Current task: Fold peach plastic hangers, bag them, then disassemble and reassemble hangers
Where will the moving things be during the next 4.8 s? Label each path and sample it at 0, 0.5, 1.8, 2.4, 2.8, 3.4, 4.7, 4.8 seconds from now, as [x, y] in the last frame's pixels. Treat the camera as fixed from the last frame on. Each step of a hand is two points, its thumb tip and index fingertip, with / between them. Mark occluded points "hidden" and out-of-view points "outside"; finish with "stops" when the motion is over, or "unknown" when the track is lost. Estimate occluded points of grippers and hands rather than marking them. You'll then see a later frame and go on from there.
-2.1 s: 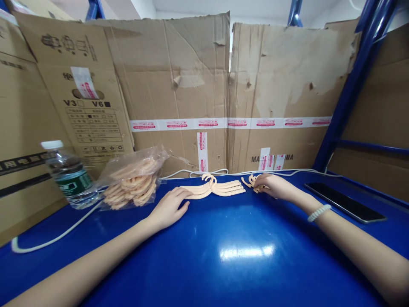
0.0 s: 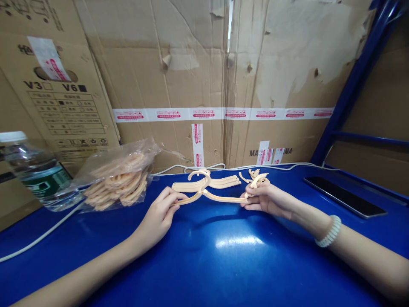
peach plastic hanger body: [203, 191] [206, 194] [193, 179] [208, 210] [210, 201] [203, 202] stops
peach hanger end piece: [255, 183] [251, 186] [252, 181] [269, 208] [266, 202] [261, 204] [255, 208] [255, 208]
left hand: [178, 201]/[187, 201] [177, 202]/[189, 201] [172, 198]/[180, 194] [177, 216]/[184, 220] [177, 211]/[184, 213] [167, 214]/[172, 214] [175, 211]/[176, 213] [174, 207]/[174, 211]
right hand: [243, 191]/[249, 193] [242, 194]/[248, 196] [256, 176]/[251, 176] [268, 209]/[268, 212] [269, 203]/[271, 204] [263, 205]/[264, 205] [239, 201]/[232, 189] [242, 198]/[234, 188]

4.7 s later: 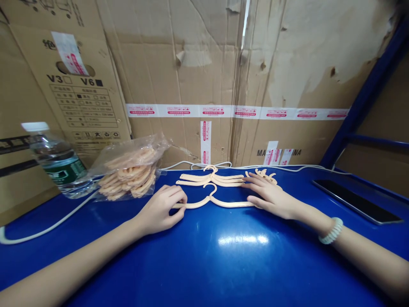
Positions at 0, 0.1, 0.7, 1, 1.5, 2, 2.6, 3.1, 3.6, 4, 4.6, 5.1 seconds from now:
peach plastic hanger body: [211, 181] [211, 181] [211, 181] [211, 181] [211, 181] [210, 181] [213, 176] [216, 173] [215, 173] [215, 174] [219, 181] [222, 182]
peach hanger end piece: [262, 206] [262, 206] [272, 200] stops
peach hanger end piece: hidden hidden hidden hidden hidden [257, 179] [262, 173] [261, 164] [270, 168] [266, 172] [263, 176] [269, 172]
left hand: [183, 204]/[184, 206] [183, 200]/[183, 204] [175, 189]/[184, 180] [173, 189]/[183, 181] [176, 188]/[183, 182] [182, 189]/[185, 187] [184, 188]/[182, 188] [185, 189]/[178, 190] [185, 190]/[177, 191] [185, 190]/[176, 191] [186, 191]/[177, 193] [187, 194]/[181, 196]
right hand: [246, 199]/[239, 186] [249, 196]/[241, 186] [269, 172]/[265, 173] [267, 184]/[259, 182] [264, 186]/[255, 185] [259, 186]/[255, 188] [272, 166]/[270, 168] [263, 179]/[264, 166] [262, 179]/[261, 179] [258, 181]/[257, 184] [254, 186]/[259, 188] [255, 182]/[263, 184]

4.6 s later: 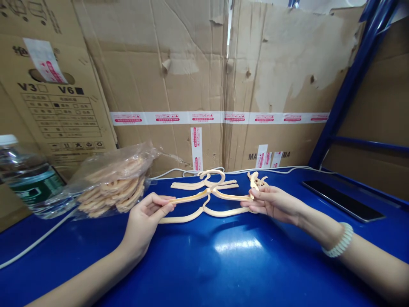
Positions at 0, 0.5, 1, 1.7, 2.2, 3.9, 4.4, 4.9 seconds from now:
peach plastic hanger body: [210, 190] [214, 192] [209, 181] [205, 206] stops
peach hanger end piece: [254, 182] [260, 179] [263, 176] [271, 188] [263, 206] stops
black smartphone: [342, 200] [342, 200] [342, 200] [342, 200] [342, 200] [339, 198] [326, 188] [323, 185]
left hand: [176, 203]/[166, 206] [177, 207]/[170, 210] [179, 208]/[176, 209] [166, 212]/[167, 218] [170, 223]/[167, 229] [179, 225]/[185, 212] stops
right hand: [246, 192]/[251, 195] [247, 189]/[255, 190] [248, 188]/[256, 188] [267, 190]/[261, 191] [265, 211]/[265, 211] [325, 194]/[334, 178] [315, 186]/[325, 176] [295, 170]/[303, 162]

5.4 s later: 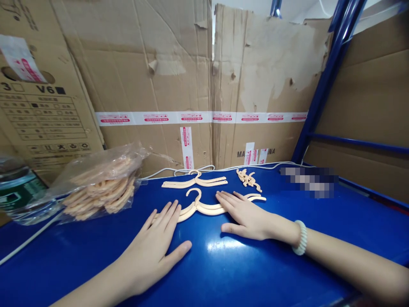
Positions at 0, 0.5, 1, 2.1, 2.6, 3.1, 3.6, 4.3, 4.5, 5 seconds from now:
left hand: [184, 245]/[184, 207] [186, 231]/[182, 202] [185, 229]/[177, 202] [186, 234]/[184, 206] [185, 233]/[184, 205] [185, 233]/[186, 206] [184, 233]/[187, 208] [184, 232]/[187, 209] [183, 230]/[187, 208] [166, 196]/[171, 186]
right hand: [220, 233]/[215, 197] [218, 220]/[216, 193] [221, 208]/[215, 189] [228, 203]/[224, 203] [229, 204]/[224, 204] [227, 205]/[223, 205] [227, 204]/[223, 204] [230, 201]/[225, 203] [230, 201]/[225, 202] [253, 174]/[248, 173]

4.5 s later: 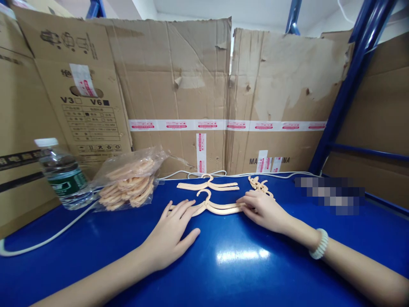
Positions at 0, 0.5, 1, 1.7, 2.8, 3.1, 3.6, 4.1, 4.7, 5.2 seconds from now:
peach plastic hanger body: [208, 185] [208, 185] [209, 186] [204, 179] [208, 199] [208, 200] [209, 202] [209, 199] [206, 190] [207, 203]
peach hanger end piece: hidden hidden [255, 184] [249, 171] [258, 188] [256, 189] [255, 190] [258, 188] [261, 182] [260, 202]
left hand: [197, 228]/[201, 208] [183, 195]/[187, 187] [189, 193]/[192, 190] [188, 198]/[195, 195] [186, 210]/[195, 207] [187, 210]/[196, 207] [187, 210]/[198, 206] [187, 211]/[197, 207] [186, 208]/[190, 207] [179, 216]/[182, 220]
right hand: [242, 205]/[237, 206] [266, 182]/[260, 180] [256, 188]/[253, 191] [265, 172]/[263, 171] [250, 196]/[254, 197] [248, 198]/[252, 200] [245, 201]/[251, 201] [245, 199]/[253, 200] [252, 186]/[249, 186] [258, 201]/[259, 201]

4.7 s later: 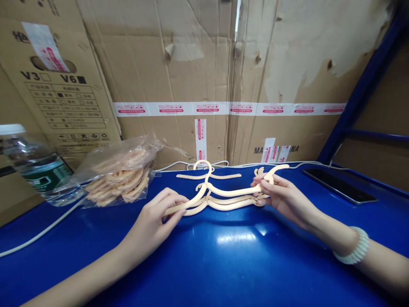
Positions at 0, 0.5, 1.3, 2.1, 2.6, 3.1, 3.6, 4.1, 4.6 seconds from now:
peach plastic hanger body: [206, 184] [207, 199] [208, 196] [208, 195] [208, 195] [208, 195] [207, 195] [208, 190] [206, 190]
peach hanger end piece: [261, 203] [261, 203] [261, 203] [261, 203] [261, 203] [261, 203] [267, 197] [265, 192] hidden
peach hanger end piece: [271, 174] [268, 195] [262, 191] [260, 190] [260, 190] [260, 190] [259, 190] [257, 185] hidden
left hand: [183, 206]/[188, 204] [175, 214]/[179, 218] [173, 210]/[175, 215] [180, 215]/[193, 210] [182, 217]/[195, 214] [184, 217]/[194, 214] [200, 261]/[201, 212] [194, 242]/[198, 206] [197, 237]/[203, 217]
right hand: [262, 180]/[257, 179] [267, 196]/[267, 196] [263, 199]/[261, 196] [273, 185]/[260, 178] [286, 186]/[276, 186] [284, 187]/[266, 181] [241, 233]/[231, 197] [236, 220]/[229, 190] [247, 203]/[235, 201]

